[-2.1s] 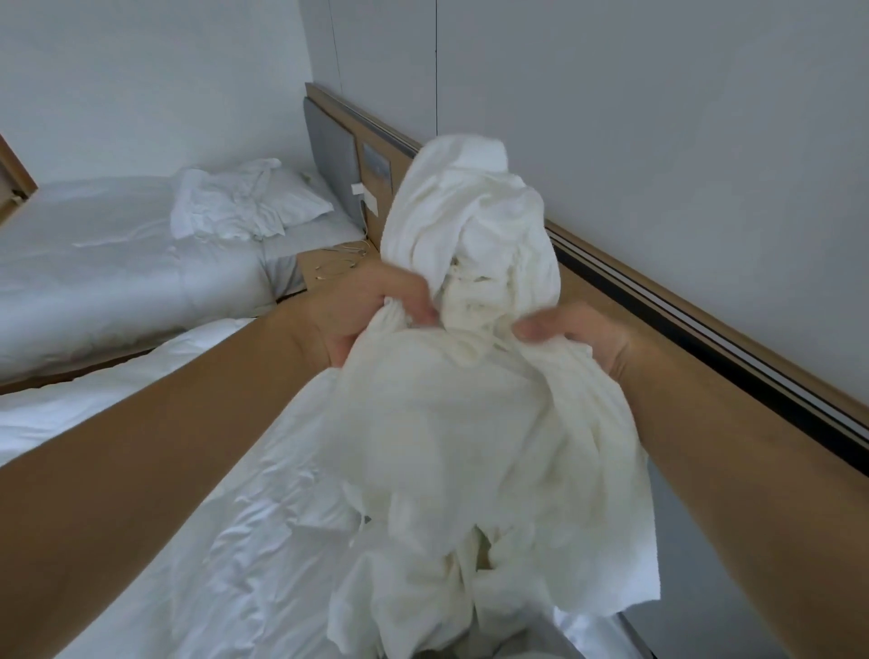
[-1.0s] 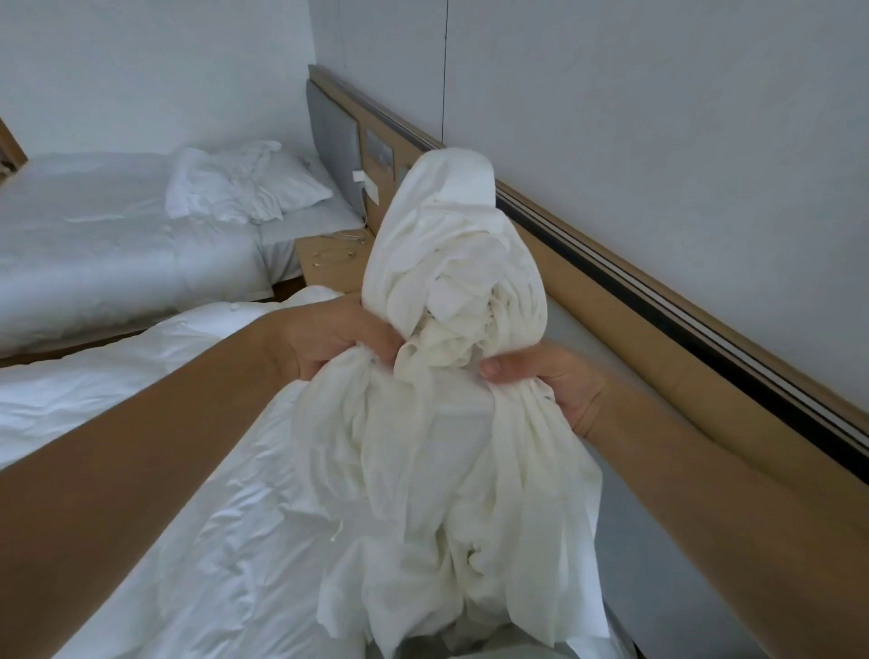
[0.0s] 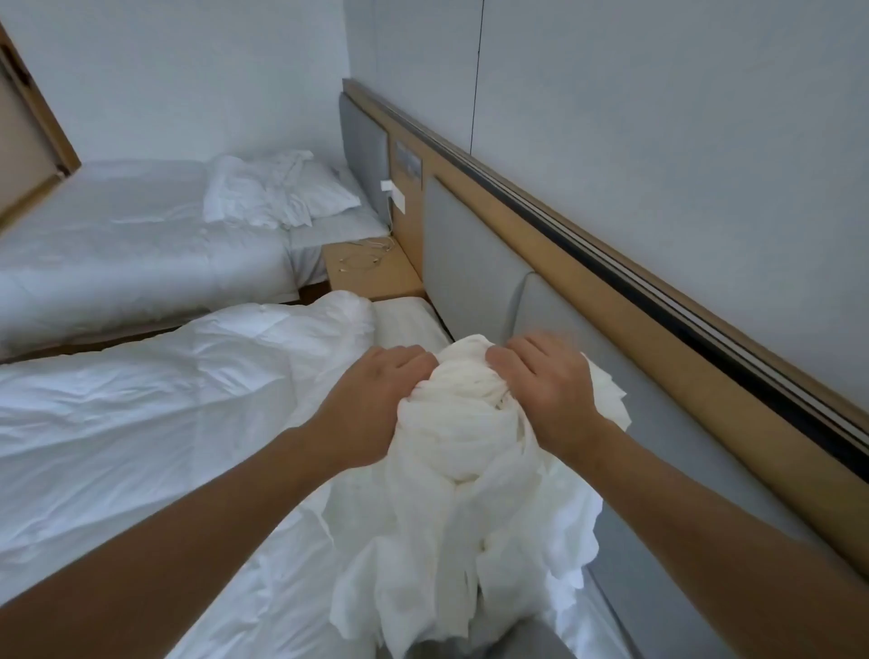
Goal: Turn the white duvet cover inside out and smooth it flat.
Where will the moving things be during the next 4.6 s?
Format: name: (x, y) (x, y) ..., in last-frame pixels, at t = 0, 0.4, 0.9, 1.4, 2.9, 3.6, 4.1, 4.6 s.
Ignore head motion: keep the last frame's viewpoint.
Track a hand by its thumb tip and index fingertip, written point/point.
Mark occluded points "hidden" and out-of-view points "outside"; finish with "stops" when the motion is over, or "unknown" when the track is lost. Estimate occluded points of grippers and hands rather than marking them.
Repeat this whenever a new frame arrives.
white duvet cover: (464, 482) (453, 476) (481, 479) (477, 472) (473, 464) (474, 470) (500, 481) (479, 478)
left hand: (423, 395)/(424, 392) (386, 389)/(395, 382) (456, 407)/(462, 414) (447, 401)/(460, 390) (444, 341)/(446, 348) (436, 380)/(462, 364) (470, 417)/(496, 400) (450, 403)/(443, 384)
right hand: (490, 353)/(496, 352) (522, 434)/(554, 421) (490, 380)/(477, 374) (497, 386)/(485, 379) (503, 405)/(481, 395) (497, 414)/(481, 396) (533, 455)/(506, 418) (545, 440)/(525, 412)

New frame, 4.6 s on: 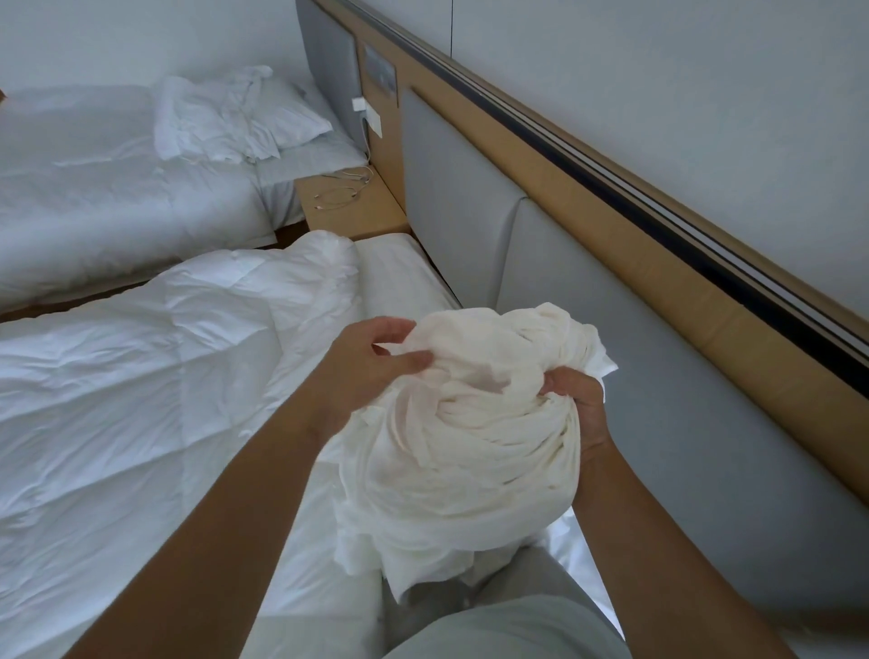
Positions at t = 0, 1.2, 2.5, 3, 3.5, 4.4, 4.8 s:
white duvet cover: (468, 435) (449, 433) (462, 452) (442, 452) (407, 503) (461, 530) (479, 518)
white quilted duvet: (156, 414) (156, 414) (156, 414) (156, 414) (156, 414) (145, 603) (170, 585)
left hand: (434, 355)/(425, 333) (437, 323)/(436, 312) (456, 394)/(451, 391) (421, 382)/(427, 346) outside (334, 567)/(370, 519) (404, 478)/(409, 462)
right hand: (541, 394)/(517, 362) (468, 383)/(448, 373) (495, 408)/(449, 384) (458, 404)/(432, 394) (405, 507)/(402, 494) (464, 528)/(447, 515) (470, 511)/(444, 482)

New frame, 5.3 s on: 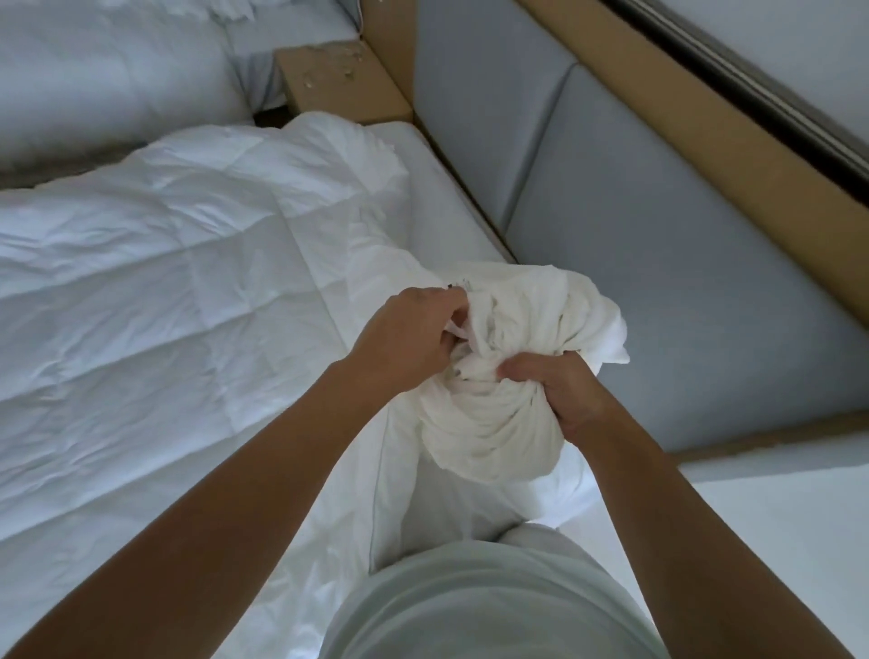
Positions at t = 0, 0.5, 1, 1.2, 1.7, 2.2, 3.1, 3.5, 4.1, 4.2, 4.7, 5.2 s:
white duvet cover: (505, 360) (500, 356) (540, 323) (528, 325) (484, 342) (463, 342) (414, 405) (444, 420) (460, 409) (461, 406) (458, 408) (438, 391)
white quilted duvet: (190, 347) (206, 326) (297, 302) (303, 317) (266, 336) (233, 320) (176, 364) stops
left hand: (454, 326)/(458, 321) (461, 344)/(477, 313) (531, 363)/(475, 264) (495, 319)/(460, 273) (430, 357)/(431, 326) (408, 363)/(431, 331) (265, 434)/(249, 415) (428, 386)/(413, 390) (449, 359)/(433, 345) (447, 359)/(434, 347) (431, 363)/(433, 326) (385, 398)/(370, 417)
right hand: (498, 375)/(485, 348) (463, 369)/(455, 345) (468, 288)/(463, 286) (474, 275)/(458, 270) (489, 259)/(454, 292) (478, 323)/(483, 340) (479, 349)/(517, 366) (484, 355)/(504, 363) (455, 349)/(506, 317) (458, 358)/(485, 346) (434, 370)/(446, 328) (447, 331)/(450, 326)

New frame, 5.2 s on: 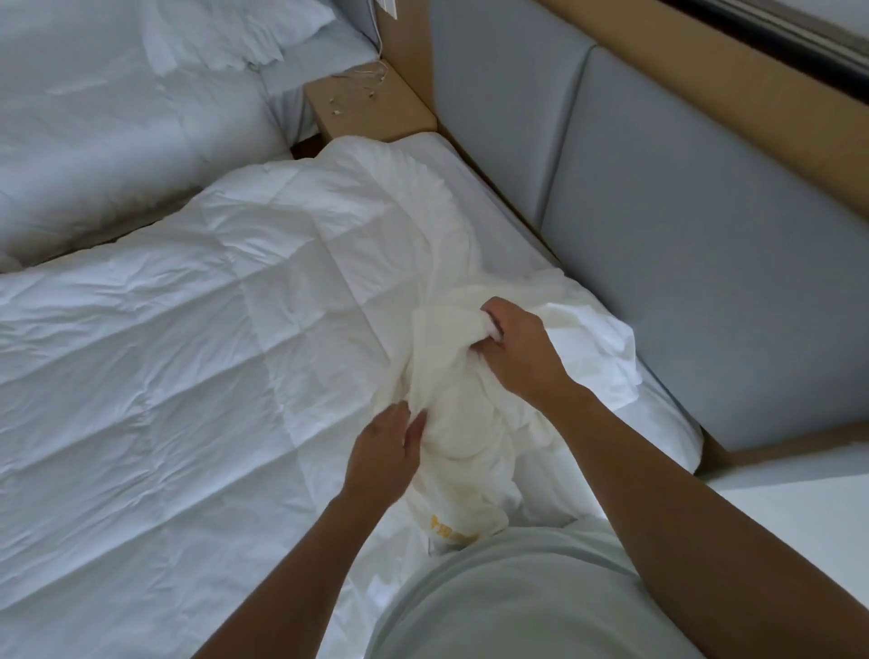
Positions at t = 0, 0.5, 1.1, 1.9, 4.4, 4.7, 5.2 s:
white duvet cover: (475, 401) (465, 387) (466, 381) (457, 382) (516, 374) (496, 406) (526, 420)
left hand: (424, 410)/(410, 431) (437, 322)/(424, 301) (443, 315)/(414, 318) (417, 289)/(401, 309) (377, 425)/(375, 421) (300, 485)/(274, 488) (345, 498)/(334, 501)
right hand: (479, 340)/(481, 334) (448, 324)/(469, 310) (497, 362)/(519, 355) (434, 433)/(454, 426) unknown

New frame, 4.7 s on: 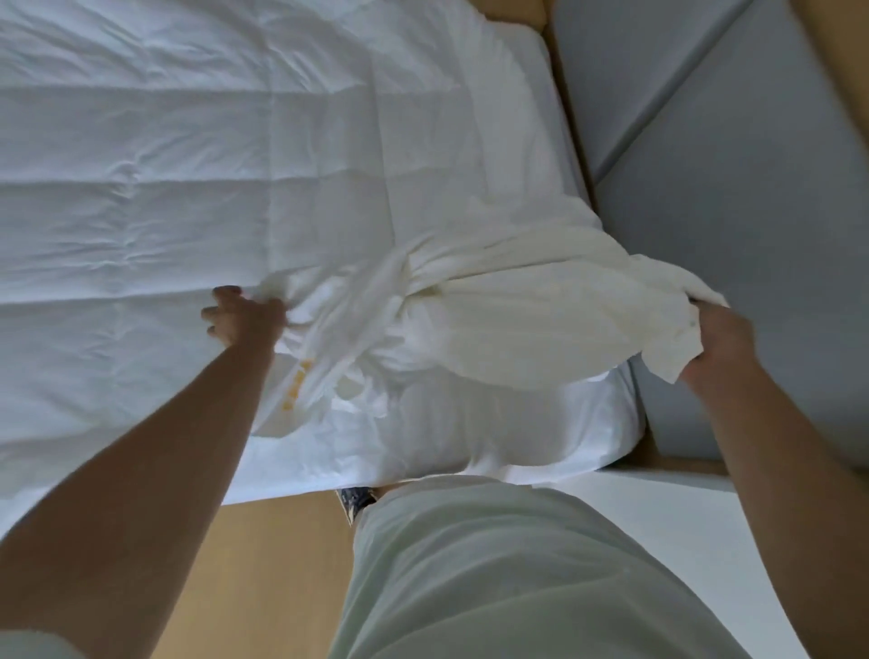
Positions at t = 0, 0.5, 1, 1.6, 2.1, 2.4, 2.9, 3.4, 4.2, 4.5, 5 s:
white duvet cover: (489, 312) (511, 337) (535, 316) (532, 328) (480, 323) (446, 301) (434, 333) (364, 325) (376, 322) (380, 307) (390, 306)
left hand: (269, 306)/(242, 300) (307, 340)/(295, 339) (545, 411)/(557, 337) (491, 383)/(495, 355) (423, 370)/(427, 338) (429, 323)/(417, 265) (388, 412)/(356, 354) (170, 408)/(141, 370) (304, 356)/(306, 334) (280, 309)/(291, 293) (284, 289)/(293, 285)
right hand: (681, 299)/(679, 298) (694, 344)/(689, 341) (694, 343)/(683, 332) (528, 369)/(519, 338) (554, 360)/(537, 311) (467, 310)/(462, 297) (490, 355)/(469, 328) (512, 321)/(506, 303) (489, 379)/(494, 331) (425, 383)/(424, 361) (325, 357)/(371, 277)

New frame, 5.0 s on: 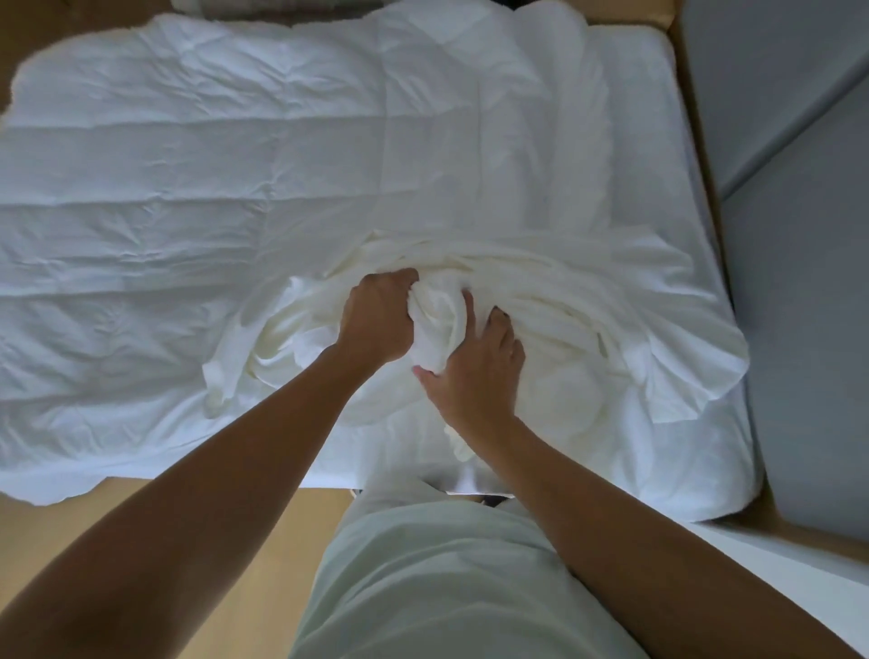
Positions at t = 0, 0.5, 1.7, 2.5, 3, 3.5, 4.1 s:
white duvet cover: (489, 333) (423, 337) (376, 309) (465, 316) (478, 318) (519, 329) (540, 325)
left hand: (394, 310)/(404, 309) (304, 395)/(308, 346) (386, 379)/(379, 283) (426, 227)/(417, 220) (304, 268)/(305, 262) (509, 306)/(498, 288) (520, 311)/(494, 259)
right hand: (423, 374)/(472, 303) (501, 362)/(487, 313) (460, 282)/(470, 261) (494, 375)/(514, 363) (681, 316)/(685, 277) (673, 245)/(675, 227) (652, 235)/(634, 228)

